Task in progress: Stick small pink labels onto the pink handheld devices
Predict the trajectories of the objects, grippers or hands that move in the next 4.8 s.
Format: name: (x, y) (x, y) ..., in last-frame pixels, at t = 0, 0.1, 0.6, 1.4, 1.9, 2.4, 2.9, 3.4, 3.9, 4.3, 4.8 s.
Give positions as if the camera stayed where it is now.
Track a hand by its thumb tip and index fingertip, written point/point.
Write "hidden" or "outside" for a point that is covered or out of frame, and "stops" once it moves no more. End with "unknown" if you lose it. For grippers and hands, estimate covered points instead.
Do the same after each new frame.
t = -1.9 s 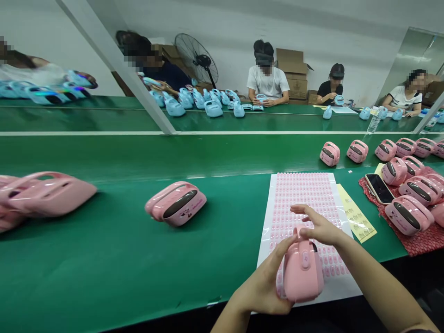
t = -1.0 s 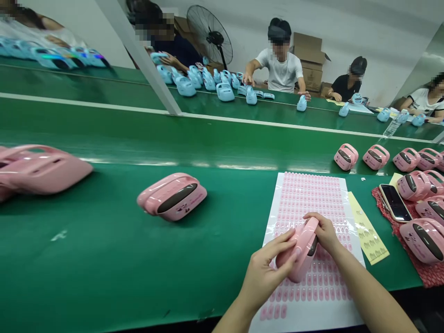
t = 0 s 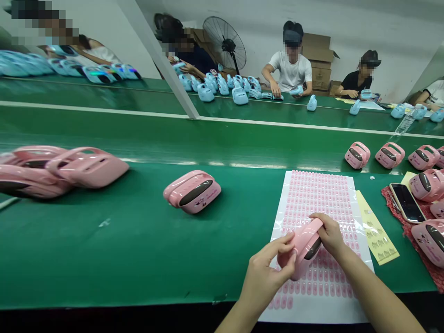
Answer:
pink handheld device with handle: (302, 250) (302, 250) (298, 234) (332, 152) (348, 162) stops
pink handheld device with handle: (192, 191) (192, 191) (192, 191) (199, 194) (300, 255) (284, 239) (262, 236) (279, 250) (283, 257) stops
small pink oval label: hidden hidden hidden hidden hidden hidden (288, 299) (292, 258) (297, 260) (296, 260) (292, 255)
left hand: (293, 254)/(296, 253) (293, 252)/(297, 251) (275, 228)/(278, 226) (198, 194)/(195, 191) (278, 228)/(302, 220) (270, 244)/(280, 214) (242, 239)/(262, 215) (258, 251)/(282, 226) (264, 252)/(281, 237) (265, 253)/(282, 235) (264, 255)/(286, 231)
right hand: (318, 225)/(307, 218) (318, 225)/(308, 219) (318, 214)/(313, 213) (329, 166)/(328, 160) (300, 211)/(300, 215) (305, 251)/(304, 241) (300, 305)/(283, 302) (304, 260)/(312, 242) (299, 256)/(306, 242) (299, 256)/(303, 240) (304, 245)/(311, 224)

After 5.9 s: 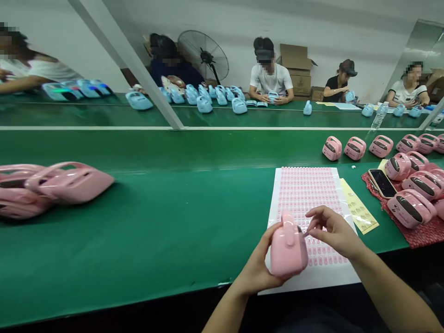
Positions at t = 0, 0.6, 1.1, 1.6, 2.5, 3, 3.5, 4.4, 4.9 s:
pink handheld device with handle: (289, 249) (296, 255) (295, 253) (286, 247) (280, 228) (300, 210) (308, 148) (315, 145) (315, 145)
small pink oval label: (306, 234) (301, 249) (297, 246) hidden hidden hidden hidden hidden hidden
left hand: (284, 275)/(280, 225) (288, 278)/(294, 231) (288, 280)/(289, 229) (265, 258)/(276, 224) (262, 228)/(278, 219) (284, 218)/(294, 207) (295, 216)/(297, 199) (293, 206)/(297, 202) (293, 209)/(297, 204)
right hand: (307, 233)/(305, 220) (305, 247)/(294, 234) (309, 244)/(292, 226) (307, 215)/(304, 205) (298, 234)/(288, 231) (314, 194)/(312, 206) (314, 145)/(317, 147) (294, 252)/(286, 239) (272, 269)/(277, 247)

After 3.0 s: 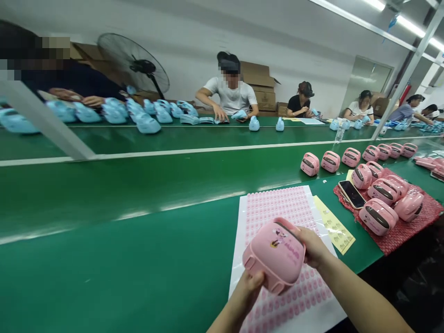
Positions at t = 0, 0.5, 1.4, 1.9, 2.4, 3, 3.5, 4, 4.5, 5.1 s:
pink handheld device with handle: (275, 254) (279, 170) (286, 166) stops
left hand: (256, 263)/(269, 243) (271, 252)/(272, 230) (268, 240)/(273, 233) (268, 244)/(273, 236) (267, 244)/(271, 236) (267, 252)/(272, 242) (267, 224)/(268, 228) (266, 226)/(267, 232) (267, 225)/(268, 232) (277, 225)/(274, 226)
right hand: (290, 224)/(289, 238) (285, 166)/(289, 167) (273, 305)/(261, 290) outside/(251, 303) outside/(245, 318) outside (300, 191)/(301, 192) (295, 184)/(296, 183) (298, 183)/(299, 181) outside

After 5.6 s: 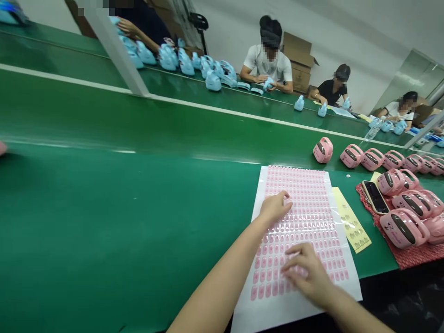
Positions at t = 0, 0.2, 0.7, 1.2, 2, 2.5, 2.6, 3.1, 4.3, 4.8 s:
left hand: (291, 203)/(288, 198) (288, 213)/(288, 197) (285, 200)/(285, 202) (284, 200)/(285, 203) (288, 200)/(287, 201) (297, 210)/(297, 200) (296, 211)/(296, 201) (295, 211)/(294, 201) (292, 202)/(293, 196) (290, 203)/(291, 197)
right hand: (286, 272)/(282, 273) (327, 206)/(324, 208) (322, 176)/(322, 176) (317, 175)/(318, 173) (326, 202)/(326, 192) (343, 283)/(335, 264) (342, 284)/(335, 267) (345, 287)/(344, 272) (344, 281)/(340, 272) (348, 246)/(346, 247)

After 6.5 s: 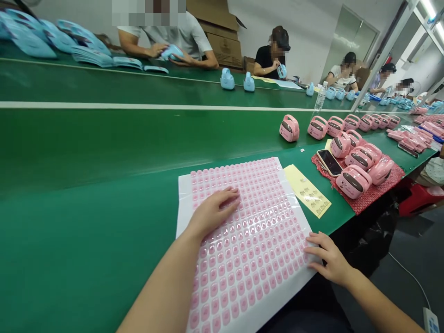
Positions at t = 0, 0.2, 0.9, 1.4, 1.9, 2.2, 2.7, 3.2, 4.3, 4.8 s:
right hand: (309, 261)/(303, 251) (307, 257)/(300, 254) (281, 176)/(281, 177) (279, 175)/(277, 175) (286, 188)/(281, 179) (280, 177)/(278, 174) (278, 171)/(280, 171) (287, 196)/(284, 190) (283, 184)/(283, 187) (282, 179)/(281, 181)

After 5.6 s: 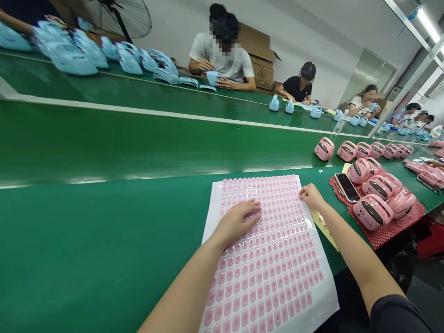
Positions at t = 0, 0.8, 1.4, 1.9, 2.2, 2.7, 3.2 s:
right hand: (298, 195)/(298, 193) (311, 294)/(305, 291) (306, 210)/(307, 211) (303, 203)/(301, 198) (303, 259)/(296, 249) (312, 304)/(303, 294) (311, 268)/(307, 254)

